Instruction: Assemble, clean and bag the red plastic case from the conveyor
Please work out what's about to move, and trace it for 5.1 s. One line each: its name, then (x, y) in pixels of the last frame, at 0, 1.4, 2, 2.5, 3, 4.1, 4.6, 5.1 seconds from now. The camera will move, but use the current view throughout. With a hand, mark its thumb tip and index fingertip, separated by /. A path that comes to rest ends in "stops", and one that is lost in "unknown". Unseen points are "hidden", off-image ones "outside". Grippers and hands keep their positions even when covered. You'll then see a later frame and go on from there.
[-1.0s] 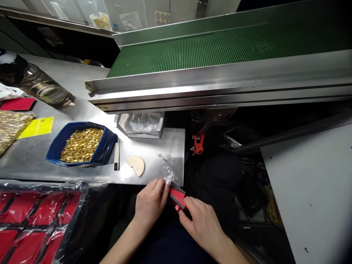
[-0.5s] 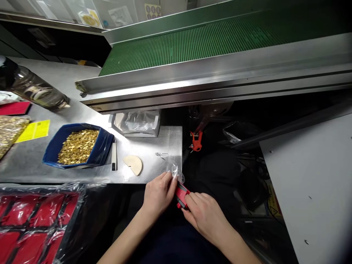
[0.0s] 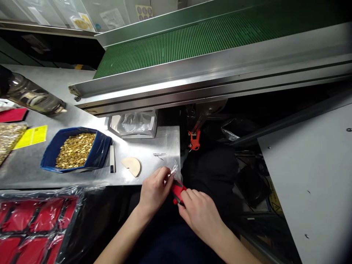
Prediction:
red plastic case: (179, 192) (184, 173) (164, 170) (164, 167) (163, 173) (151, 183) (124, 197) hidden
clear plastic bag: (175, 177) (178, 170) (163, 174) (163, 171) (163, 176) (153, 184) (123, 199) hidden
left hand: (171, 175)/(169, 178) (175, 190)/(175, 194) (153, 176)/(154, 185) (153, 169)/(151, 174) (156, 164)/(154, 168) (133, 173)/(141, 169) (97, 189)/(113, 189) (70, 204)/(79, 199)
right hand: (183, 203)/(182, 202) (191, 178)/(185, 180) (181, 165)/(179, 163) (166, 149)/(164, 158) (158, 166)/(159, 168) (168, 177)/(164, 182) unknown

